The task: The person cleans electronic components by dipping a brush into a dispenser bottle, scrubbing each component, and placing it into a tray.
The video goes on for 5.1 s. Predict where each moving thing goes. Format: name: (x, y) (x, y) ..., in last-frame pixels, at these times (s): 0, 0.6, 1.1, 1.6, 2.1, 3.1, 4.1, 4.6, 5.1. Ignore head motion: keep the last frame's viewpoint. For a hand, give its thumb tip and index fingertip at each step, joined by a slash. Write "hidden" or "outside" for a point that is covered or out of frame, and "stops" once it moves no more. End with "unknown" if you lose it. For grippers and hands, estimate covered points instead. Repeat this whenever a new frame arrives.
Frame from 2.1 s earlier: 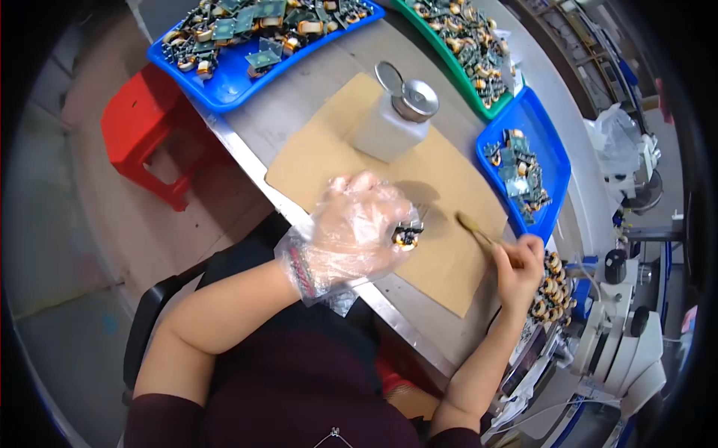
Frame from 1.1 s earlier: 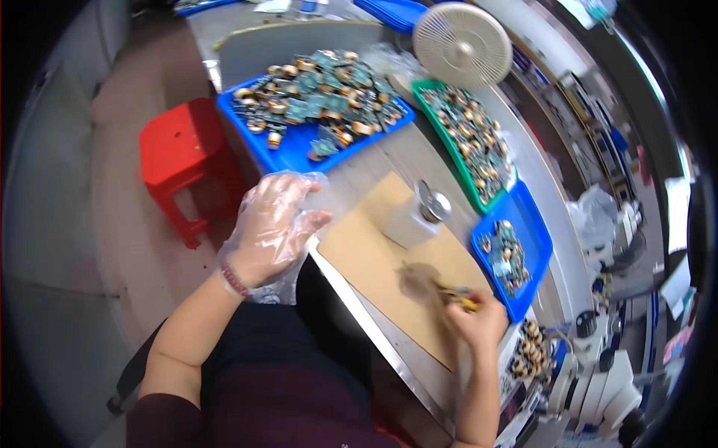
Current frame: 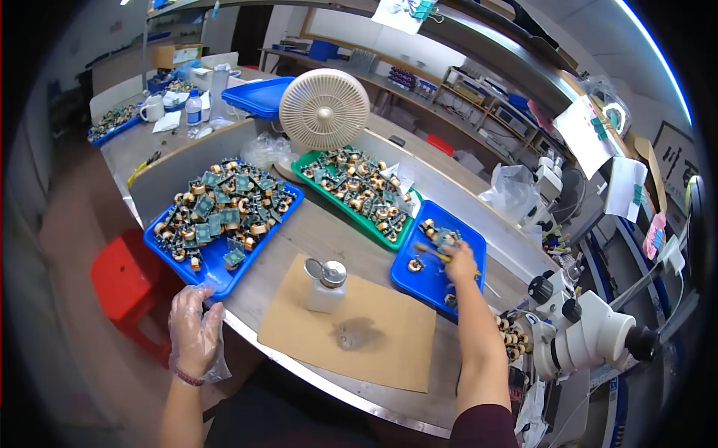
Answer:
small wooden-handled brush: (433, 253) (435, 252) (458, 317) (354, 352) (381, 336) hidden (389, 341) (402, 332) (396, 333)
small circuit board with copper coil: hidden hidden (226, 278) (324, 348) (321, 348) (356, 357) (338, 349) stops
left hand: (219, 308)/(207, 292) (199, 266)/(186, 245) (230, 281)/(214, 258) (319, 352)/(319, 329) (311, 347)/(312, 324) (358, 368)/(337, 335) (337, 359)/(335, 343) stops
right hand: (449, 260)/(444, 248) (441, 269)/(441, 267) (439, 323)/(440, 314) (368, 355)/(369, 345) (391, 338)/(394, 334) (393, 362)/(399, 333) (396, 345)/(401, 342) (412, 339)/(414, 335) (404, 335)/(410, 335)

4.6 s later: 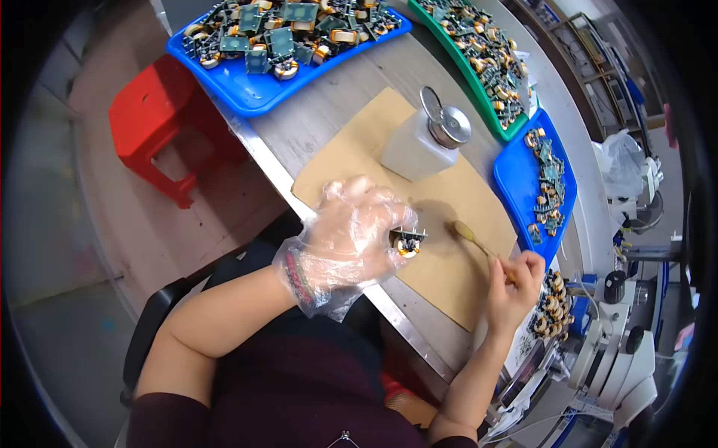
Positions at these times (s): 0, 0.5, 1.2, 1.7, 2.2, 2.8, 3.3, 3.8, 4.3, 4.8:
small wooden-handled brush: (485, 249) (479, 246) (501, 247) (527, 199) (526, 172) (446, 250) (477, 248) (448, 251) (501, 247) (506, 251)
left hand: (400, 251)/(406, 228) (400, 252)/(405, 225) (397, 266)/(415, 209) (416, 283)/(418, 204) (418, 281)/(418, 202) (405, 261)/(407, 221) (400, 252)/(409, 224) (401, 255)/(411, 227) (400, 272)/(417, 214) (406, 240)/(429, 200)
right hand: (492, 263)/(498, 260) (486, 254)/(493, 257) (504, 259)/(509, 261) (535, 216)/(544, 210) (533, 188)/(540, 184) (466, 261)/(478, 253) (488, 255)/(495, 253) (461, 257)/(467, 256) (506, 261)/(511, 263) (514, 263)/(518, 265)

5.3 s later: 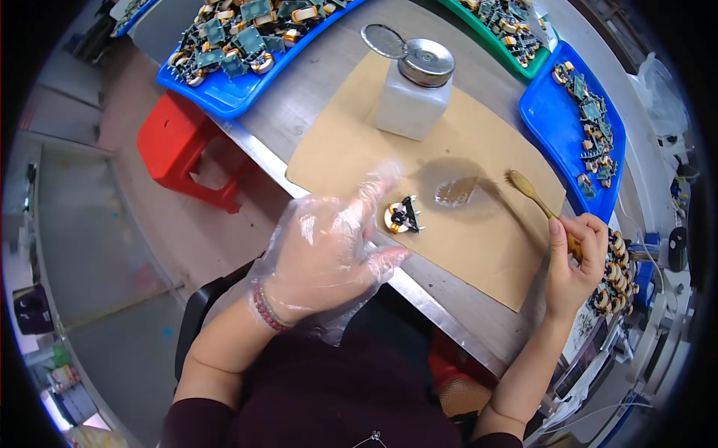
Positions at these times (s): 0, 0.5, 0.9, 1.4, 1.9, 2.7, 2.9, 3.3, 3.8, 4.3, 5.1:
small wooden-handled brush: (544, 209) (532, 212) (517, 198) (459, 218) (453, 223) (494, 230) (518, 197) (418, 203) (581, 160) (592, 221) (541, 249)
small circuit board with copper coil: (401, 216) (401, 216) (426, 208) (427, 211) (428, 205) (426, 209) (428, 206) (437, 200) (520, 160) (576, 132) (576, 132)
small circuit board with copper coil: hidden hidden hidden hidden hidden hidden hidden hidden hidden (220, 78) (455, 254)
left hand: (387, 245)/(391, 190) (417, 241)/(386, 203) (422, 228)/(430, 183) (424, 228)/(425, 186) (424, 227)/(423, 183) (424, 230)/(425, 181) (428, 232)/(426, 185) (369, 236)/(348, 131) (206, 101)/(191, 67) (231, 84)/(214, 45) (440, 262)/(462, 222)
right hand: (554, 222)/(561, 224) (542, 225)/(549, 225) (532, 213)/(538, 212) (488, 226)/(496, 228) (481, 235)/(486, 235) (508, 234)/(515, 237) (533, 213)/(540, 213) (425, 221)/(447, 207) (572, 184)/(594, 169) (559, 222)/(566, 213) (474, 272)/(466, 235)

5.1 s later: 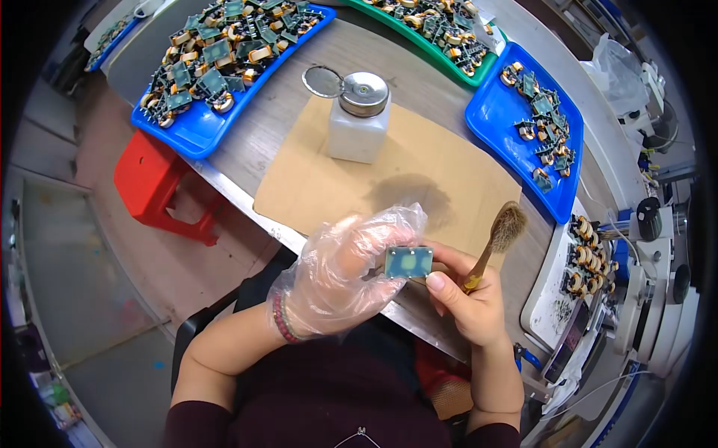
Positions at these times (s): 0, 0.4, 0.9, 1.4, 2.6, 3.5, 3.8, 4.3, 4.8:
small wooden-handled brush: (490, 246) (470, 201) (453, 108) (392, 221) (402, 233) (415, 224) (474, 205) (482, 202) (403, 229)
small circuit board with copper coil: (407, 262) (355, 213) (357, 218) (361, 213) (362, 223) (360, 223) (367, 220) (363, 218) (372, 222)
left hand: (396, 271)/(405, 233) (355, 224)/(344, 172) (339, 226)/(350, 175) (331, 220)/(350, 169) (336, 229)/(359, 186) (344, 228)/(357, 177) (364, 238)/(350, 176) (353, 253)/(331, 202) (372, 241)/(351, 215)
right hand: (428, 276)/(418, 243) (481, 222)/(483, 198) (479, 120)/(478, 111) (419, 224)/(422, 212) (422, 237)/(428, 229) (436, 233)/(443, 226) (494, 216)/(500, 214) (495, 212)/(500, 208) (429, 239)/(432, 227)

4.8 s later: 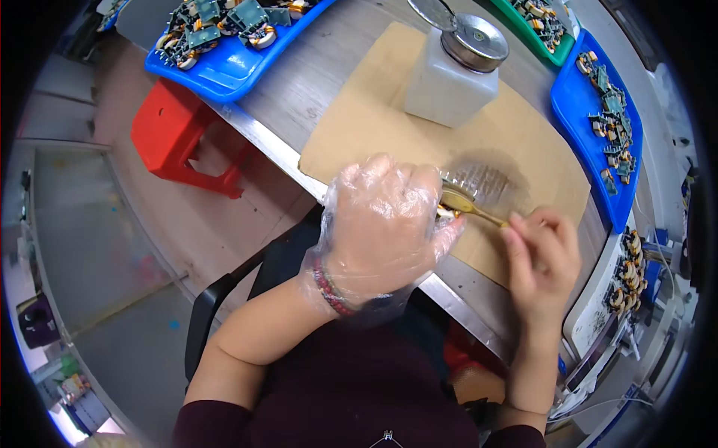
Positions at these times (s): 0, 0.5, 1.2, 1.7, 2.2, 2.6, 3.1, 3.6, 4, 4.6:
small wooden-handled brush: (482, 214) (533, 210) (515, 222) (511, 171) (475, 201) (526, 162) (565, 181) (576, 194) (538, 209) (542, 69)
small circuit board with copper coil: (451, 202) (452, 198) (449, 203) (449, 199) (446, 200) (451, 196) (461, 190) (456, 223) (445, 213) (445, 210)
left hand: (446, 223)/(429, 190) (450, 219)/(430, 196) (456, 224)/(447, 164) (454, 223)/(451, 175) (457, 222)/(454, 176) (457, 224)/(455, 172) (463, 213)/(447, 169) (449, 218)/(468, 174) (441, 240)/(440, 186) (448, 242)/(439, 179)
right hand: (509, 231)/(517, 219) (553, 230)/(558, 224) (524, 240)/(535, 228) (550, 202)/(558, 199) (508, 216)/(517, 214) (562, 196)/(568, 195) (586, 218)/(591, 216) (588, 214)/(594, 215) (554, 229)/(566, 222) (571, 91)/(580, 87)

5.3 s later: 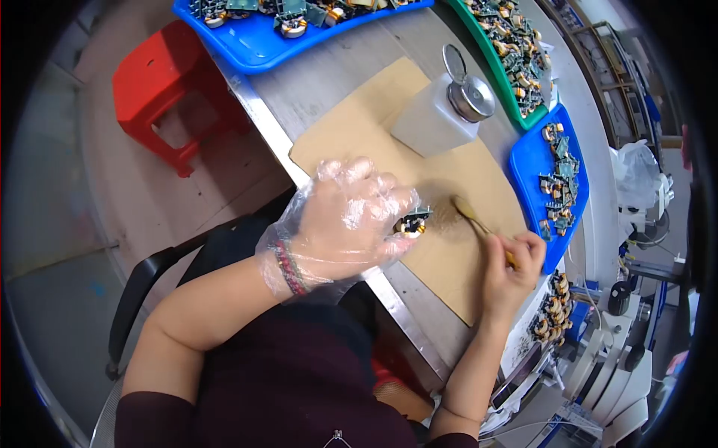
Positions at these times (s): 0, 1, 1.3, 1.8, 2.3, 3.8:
small wooden-handled brush: (482, 227) (482, 220) (494, 222) (480, 222) (445, 233) (532, 247)
left hand: (405, 241)/(407, 208) (403, 240)/(402, 208) (408, 243)/(406, 203) (404, 240)/(403, 210) (406, 241)/(409, 202) (290, 21)/(278, 9)
right hand: (491, 238)/(500, 238) (494, 229)/(499, 232) (502, 231)/(507, 235) (491, 233)/(497, 234) (463, 243)/(471, 246) (523, 261)/(531, 252)

